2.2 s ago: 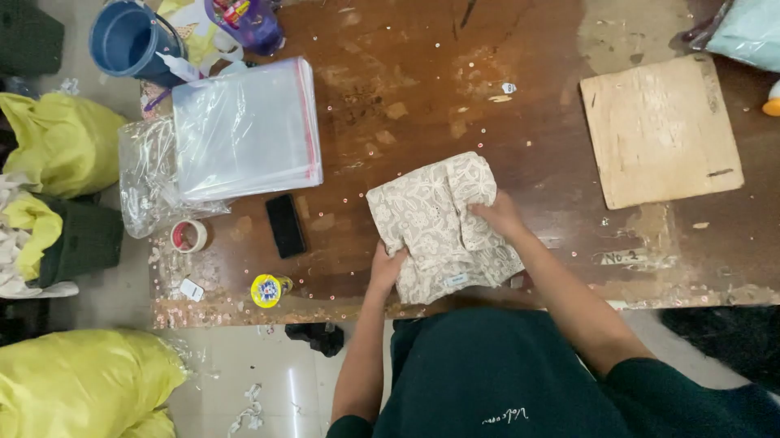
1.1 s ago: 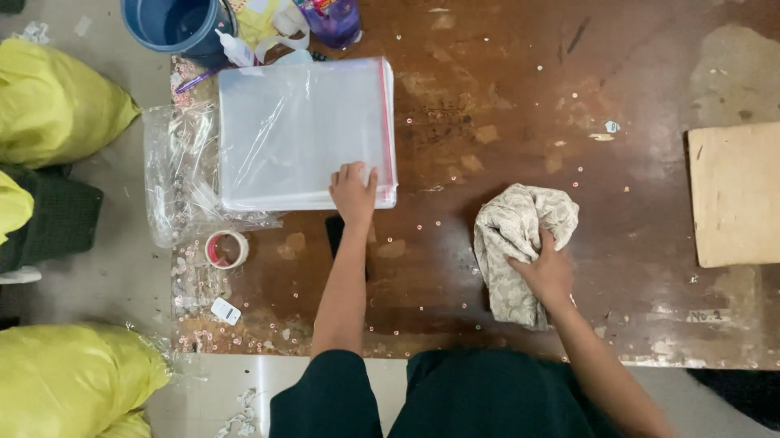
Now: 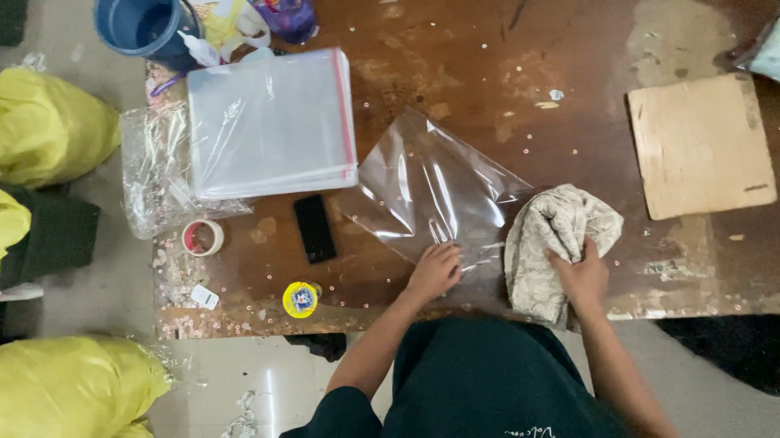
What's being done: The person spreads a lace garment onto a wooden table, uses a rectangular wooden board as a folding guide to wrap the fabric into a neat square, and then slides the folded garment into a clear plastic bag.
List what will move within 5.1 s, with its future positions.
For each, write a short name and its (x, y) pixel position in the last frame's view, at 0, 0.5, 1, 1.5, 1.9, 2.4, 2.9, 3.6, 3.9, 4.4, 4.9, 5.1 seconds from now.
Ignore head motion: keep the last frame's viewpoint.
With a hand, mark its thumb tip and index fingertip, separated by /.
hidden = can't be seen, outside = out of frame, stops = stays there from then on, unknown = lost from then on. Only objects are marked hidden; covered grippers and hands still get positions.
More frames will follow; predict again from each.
folded beige patterned lace garment: (555, 247) (609, 279) (546, 281) (557, 260) (558, 256) (536, 236) (567, 225) (574, 237) (567, 237) (534, 219) (548, 218) (555, 222)
clear plastic bag: (439, 201) (452, 203) (504, 189) (523, 183) (531, 166) (515, 157) (533, 135) (597, 198) (560, 213) (541, 211) (549, 200) (554, 219)
left hand: (460, 269)/(458, 266) (515, 248)/(519, 228) (519, 243)/(535, 245) (529, 253)/(529, 224) (506, 224)/(518, 218) (567, 258)/(567, 256) (592, 256)/(586, 262) (577, 226)/(555, 207) (499, 251)/(490, 235) (608, 296)/(603, 291) (519, 206)/(518, 209) (520, 264)/(511, 266)
right hand: (546, 251)/(581, 238) (597, 282)/(631, 269) (555, 294)/(548, 259) (548, 276)/(561, 247) (552, 263)/(568, 241) (548, 256)/(556, 253) (571, 253)/(581, 241) (586, 231)/(607, 216) (556, 256)/(586, 229) (523, 240)/(551, 199) (542, 231)/(571, 200) (552, 236)/(576, 207)

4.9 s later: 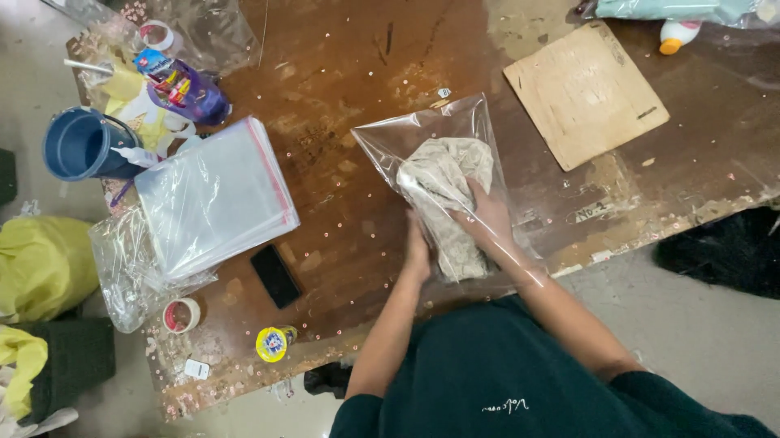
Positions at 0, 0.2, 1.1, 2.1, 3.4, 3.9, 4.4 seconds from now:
folded beige patterned lace garment: (451, 198) (457, 200) (460, 210) (457, 220) (432, 142) (437, 168) (439, 174)
clear plastic bag: (448, 183) (457, 197) (453, 207) (454, 215) (435, 151) (439, 177) (441, 182)
left hand: (412, 196)/(429, 199) (444, 246)/(447, 251) (439, 199)/(436, 183) (435, 237)/(409, 219) (398, 229)/(392, 194) (452, 245)/(457, 217) (418, 266)/(408, 256)
right hand: (448, 211)/(466, 176) (457, 213)/(471, 181) (430, 249)/(433, 197) (491, 251)/(508, 226) (515, 188)/(517, 195) (465, 229)/(462, 203) (447, 260)/(442, 245)

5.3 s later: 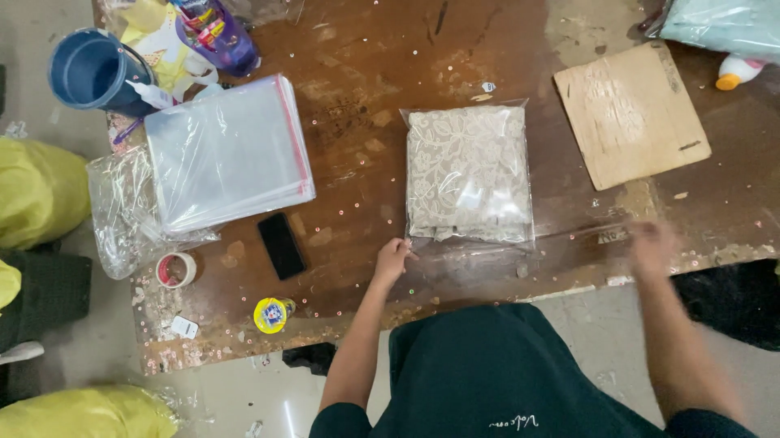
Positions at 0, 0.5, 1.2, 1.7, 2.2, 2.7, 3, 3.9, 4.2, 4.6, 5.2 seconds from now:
clear plastic bag: (468, 183) (471, 180) (475, 180) (473, 184) (474, 170) (463, 179) (458, 166) hidden hidden hidden hidden
left hand: (407, 239)/(411, 248) (406, 258)/(420, 243) (413, 243)/(411, 241) (416, 228)/(414, 236) (471, 229)/(472, 211) (501, 221)/(500, 218) (494, 204)/(493, 201) (498, 270)/(492, 264) (511, 303)/(512, 281) (504, 377)/(521, 358) outside
right hand: (627, 223)/(632, 224) (548, 245)/(546, 232) (537, 231)/(537, 238) (539, 228)/(537, 232) (497, 234)/(513, 217) (453, 281)/(452, 277) (445, 232)/(443, 225) (473, 233)/(469, 214) (495, 261)/(494, 248) (518, 360)/(526, 347) outside

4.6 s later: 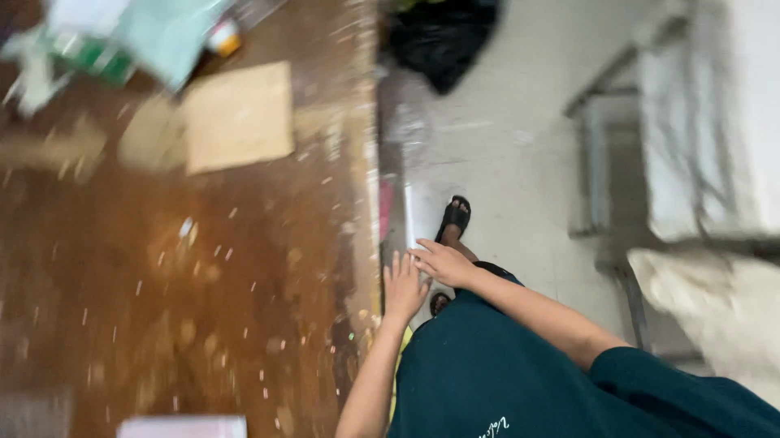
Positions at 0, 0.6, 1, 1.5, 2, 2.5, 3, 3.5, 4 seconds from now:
cream eyelet lace garment with sleeves: (719, 310) (719, 310) outside outside outside outside outside (581, 260) (381, 270)
left hand: (430, 280)/(419, 259) (694, 336)/(690, 326) outside outside outside outside (676, 260)/(676, 259) (392, 304)/(402, 287) outside
right hand: (417, 265)/(412, 252) outside outside outside outside outside outside (772, 210)/(770, 225) (434, 85)/(436, 90)

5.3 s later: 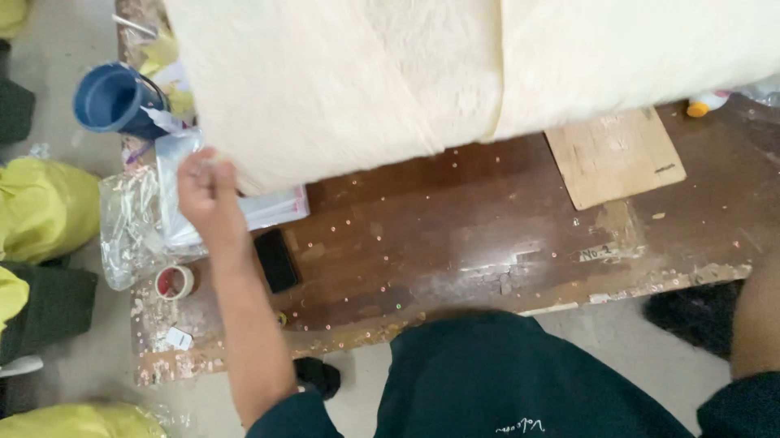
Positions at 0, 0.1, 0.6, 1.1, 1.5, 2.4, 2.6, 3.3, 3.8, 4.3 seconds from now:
cream eyelet lace garment with sleeves: (451, 73) (485, 112) (471, 170) (473, 188) (489, 192) (473, 199) stops
left hand: (225, 164)/(204, 155) (300, 207)/(296, 199) (361, 259)/(360, 261) (365, 283)/(367, 285) (370, 282)/(370, 284) (437, 281)/(431, 258) (430, 272)/(419, 253) (431, 266)/(421, 240) (431, 261)/(421, 234) (440, 252)/(423, 228)
right hand: (773, 94)/(773, 103) (732, 131)/(736, 140) (627, 219)/(629, 221) (641, 234)/(641, 245) (666, 250)/(670, 250) (511, 272)/(518, 246) (509, 255)/(520, 230) (509, 245)/(522, 221) (512, 244)/(524, 219) (512, 234)/(525, 213)

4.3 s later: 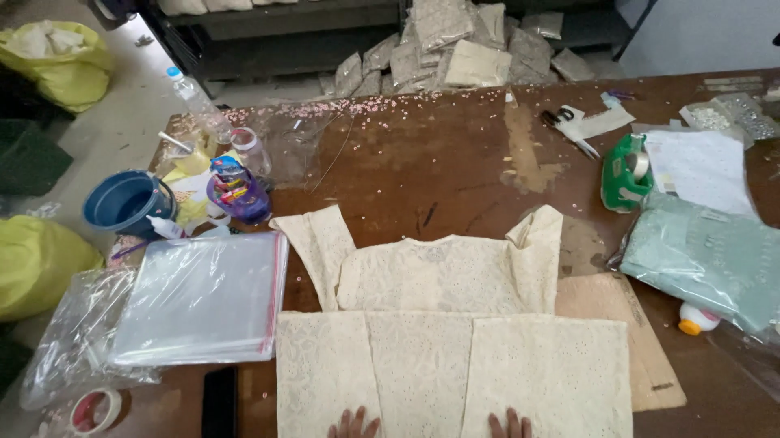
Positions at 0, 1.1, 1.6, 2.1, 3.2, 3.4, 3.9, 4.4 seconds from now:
cream eyelet lace garment with sleeves: (445, 341) (445, 341) (445, 341) (445, 341) (445, 341) (445, 341) (445, 341) (434, 393)
rectangular wooden board: (634, 328) (618, 335) (670, 361) (567, 368) (430, 287) stops
left hand: outside/(375, 414) (421, 428)/(406, 396) (420, 437)/(400, 400) (405, 430)/(396, 403) (378, 361)/(374, 344) (376, 410)/(373, 389) outside outside
right hand: outside/(492, 413) (640, 363)/(674, 371) (723, 401)/(742, 419) (623, 421)/(627, 424) (443, 389)/(450, 361) (436, 410)/(444, 380) (421, 424)/(432, 394) outside/(279, 430)

